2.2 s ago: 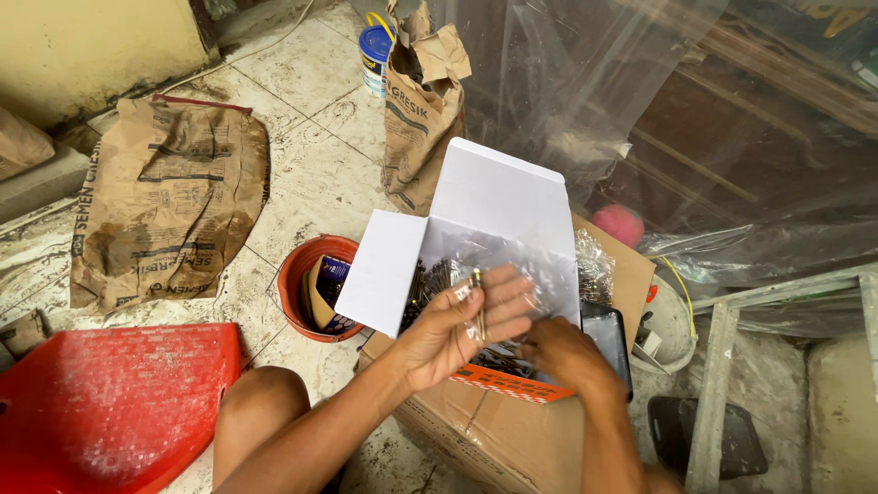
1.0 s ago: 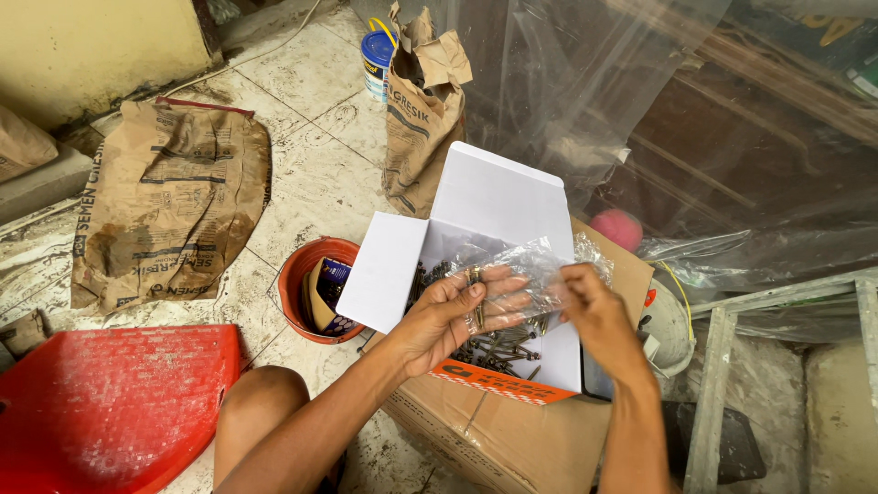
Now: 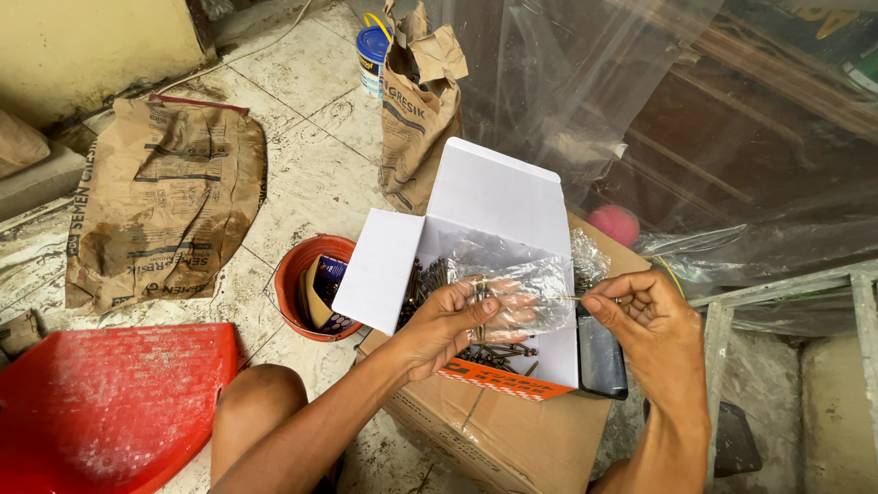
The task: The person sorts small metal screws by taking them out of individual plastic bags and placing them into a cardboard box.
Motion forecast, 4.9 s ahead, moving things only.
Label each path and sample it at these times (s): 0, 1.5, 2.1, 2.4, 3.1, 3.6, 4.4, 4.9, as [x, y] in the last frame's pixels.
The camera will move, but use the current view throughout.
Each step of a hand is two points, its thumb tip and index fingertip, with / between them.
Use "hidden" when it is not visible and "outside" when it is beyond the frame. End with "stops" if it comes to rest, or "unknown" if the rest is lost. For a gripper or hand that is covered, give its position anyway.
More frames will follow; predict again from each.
clear plastic bag of screws: [516, 298] [495, 284] [504, 280] [513, 288] [518, 299] [522, 317] [496, 282] [492, 284]
long metal screw: hidden hidden hidden [563, 277] [573, 288] [531, 314] hidden hidden
left hand: [495, 303]/[515, 289] [474, 286]/[499, 258] [483, 283]/[500, 260] [485, 293]/[505, 275] [496, 302]/[514, 293] [506, 312]/[523, 304] [478, 290]/[487, 256] [473, 287]/[482, 249]
right hand: [588, 302]/[608, 294] [568, 290]/[561, 279] [483, 340]/[485, 336] [562, 309]/[566, 247] [595, 277]/[615, 264] [565, 297]/[544, 295] [509, 365]/[512, 351] [520, 348]/[509, 346]

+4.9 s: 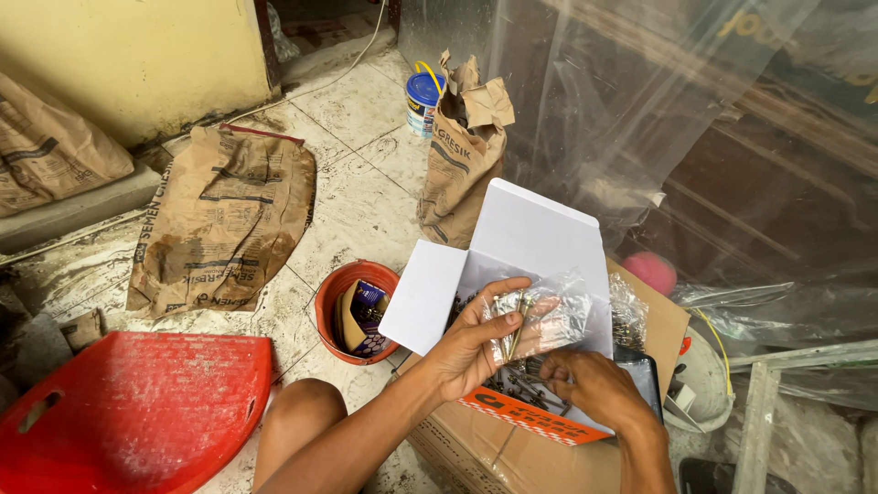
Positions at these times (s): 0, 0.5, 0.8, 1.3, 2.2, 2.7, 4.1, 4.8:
clear plastic bag of screws: [538, 320] [538, 318] [540, 324] [545, 335] [550, 331] [557, 333] [539, 346] [498, 315]
long metal screw: hidden [612, 323] [617, 313] [637, 321] hidden hidden hidden hidden
left hand: [520, 320]/[529, 285] [522, 321]/[525, 287] [524, 327]/[528, 293] [528, 331]/[539, 304] [523, 319]/[542, 295] [542, 345]/[554, 316] [540, 343]/[543, 332] [475, 273]/[482, 260]
right hand: [558, 387]/[547, 384] [606, 328]/[610, 317] [639, 320]/[637, 305] [664, 322]/[697, 321] [603, 350]/[574, 315] [581, 347]/[610, 291] [556, 337]/[560, 340] [534, 305]/[535, 303]

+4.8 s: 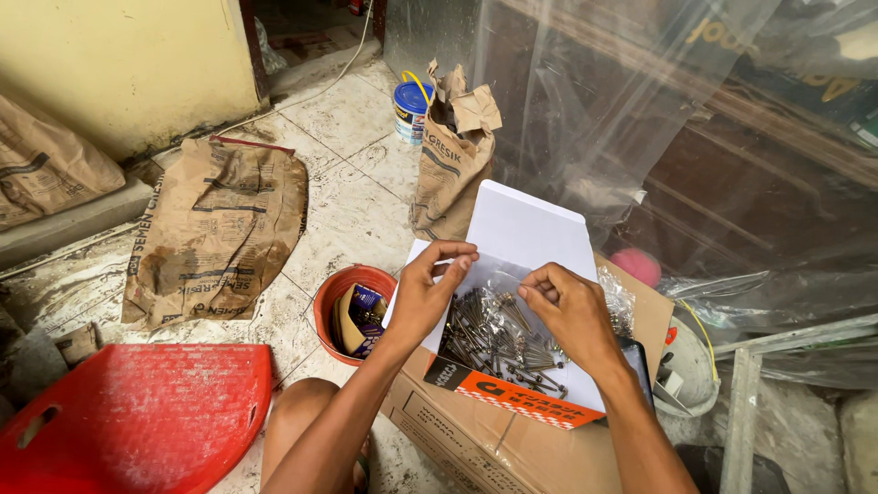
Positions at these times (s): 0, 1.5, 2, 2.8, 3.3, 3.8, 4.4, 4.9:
clear plastic bag of screws: [491, 302] [499, 288] [492, 288] [480, 299] [505, 285] stops
left hand: [468, 262]/[474, 251] [464, 263]/[475, 258] [457, 259]/[468, 252] [474, 271]/[485, 259] [474, 322]/[481, 325] [474, 321]/[472, 312] [488, 319]/[484, 321] [482, 314]/[476, 313]
right hand: [525, 291]/[525, 290] [453, 337]/[461, 312] [449, 336]/[459, 319] [486, 285]/[492, 283] [519, 273]/[527, 266] [518, 281]/[523, 262] [522, 276]/[525, 255] [517, 274]/[517, 258]

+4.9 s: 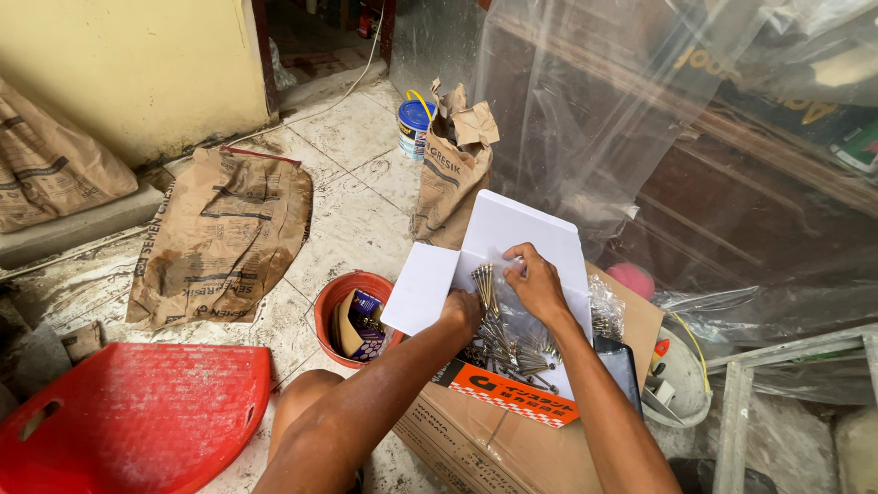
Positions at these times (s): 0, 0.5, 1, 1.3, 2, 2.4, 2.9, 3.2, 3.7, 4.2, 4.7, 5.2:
clear plastic bag of screws: [495, 291] [490, 295] [479, 297] [476, 298] [489, 294] [501, 281] [485, 259] stops
left hand: [475, 316]/[468, 316] [476, 333]/[471, 327] [474, 326]/[470, 335] [478, 322]/[474, 332] [466, 337]/[470, 334] [464, 326]/[476, 324] [471, 322]/[482, 321] [474, 321]/[482, 321] [485, 330]/[485, 325] [482, 331]/[485, 324] [483, 324]/[480, 324] [485, 332]/[480, 328]
right hand: [507, 275]/[507, 260] [500, 275]/[498, 260] [491, 275]/[491, 267] [483, 281]/[483, 274] [537, 337]/[532, 335] [615, 323]/[610, 314] [649, 367]/[641, 352] [611, 382]/[599, 374] [604, 377]/[596, 365] [593, 373]/[586, 358] [598, 370]/[592, 358] [595, 380]/[600, 352]

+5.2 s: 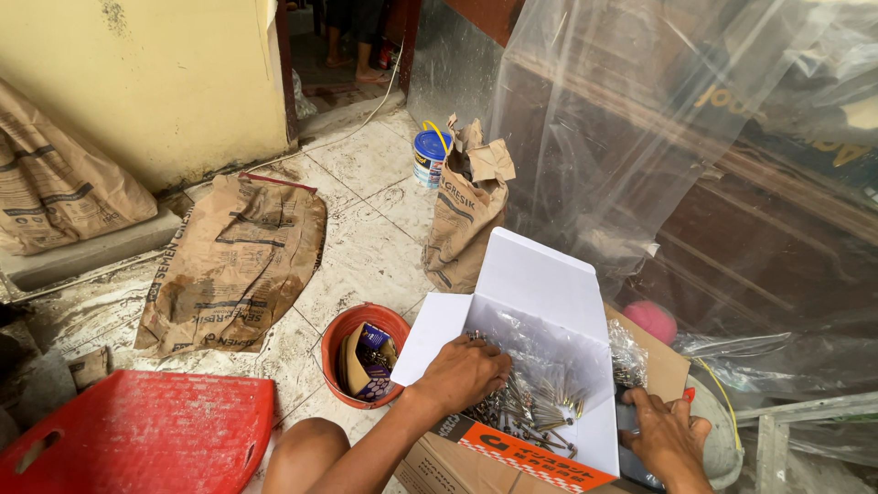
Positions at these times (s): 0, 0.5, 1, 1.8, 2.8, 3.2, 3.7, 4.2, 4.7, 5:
small clear plastic bag: hidden [643, 446] [634, 363] [555, 307] [548, 360] [552, 358] [525, 351] [508, 331] [499, 327] [501, 323]
left hand: [501, 381]/[496, 377] [500, 375]/[498, 372] [554, 385]/[541, 313] [550, 378]/[551, 324] [525, 373]/[524, 359] [524, 358]/[520, 349] [516, 349]/[515, 338] [495, 321]/[494, 325] [488, 314]/[488, 322] [487, 314]/[486, 323]
right hand: [619, 436]/[624, 404] [643, 415]/[644, 420] [654, 368]/[656, 359] [588, 335]/[596, 333] [575, 359]/[573, 356] [589, 345]/[587, 346] [554, 349]/[556, 352] [473, 396]/[479, 372] [479, 380]/[479, 377] [507, 374]/[499, 372]

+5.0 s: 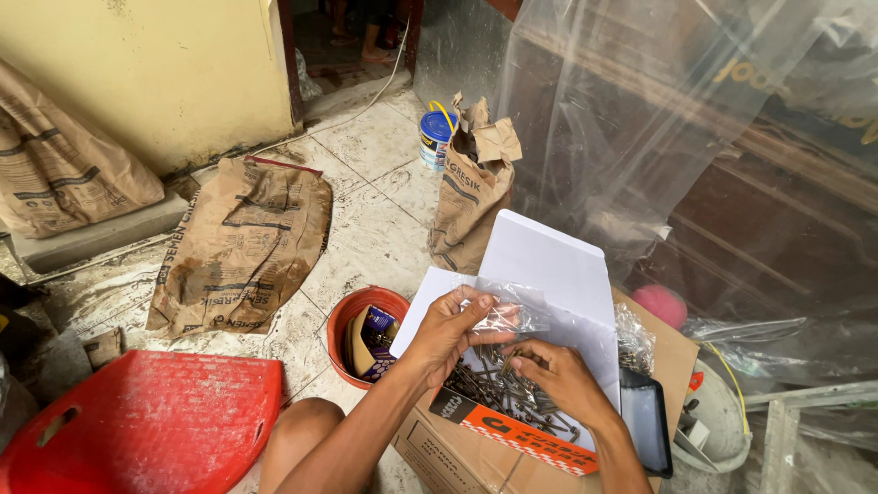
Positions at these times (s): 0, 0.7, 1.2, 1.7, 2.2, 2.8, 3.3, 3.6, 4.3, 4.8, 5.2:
small clear plastic bag: [505, 309] [513, 313] [512, 316] [529, 332] [538, 347] [535, 349] [534, 355] [531, 339] [528, 350] [531, 347] [503, 320]
long metal screw: hidden [572, 317] [573, 326] [557, 337] [570, 347] [565, 360] [551, 357] [536, 343] [530, 347] [529, 351] [483, 320]
left hand: [491, 300]/[489, 308] [497, 307]/[494, 310] [499, 309]/[497, 316] [520, 333]/[528, 335] [525, 342]/[538, 340] [529, 344]/[548, 342] [534, 357]/[558, 341] [523, 349]/[545, 326] [534, 362]/[547, 339] [540, 370]/[555, 344] [506, 324]/[518, 295]
right hand: [511, 360]/[503, 357] [585, 335]/[580, 324] [596, 336]/[593, 334] [582, 341]/[603, 322] [590, 350]/[618, 327] [587, 350]/[615, 324] [598, 343]/[600, 302] [586, 360]/[600, 311] [570, 364]/[571, 353] [570, 371]/[564, 339] [493, 390]/[495, 380]

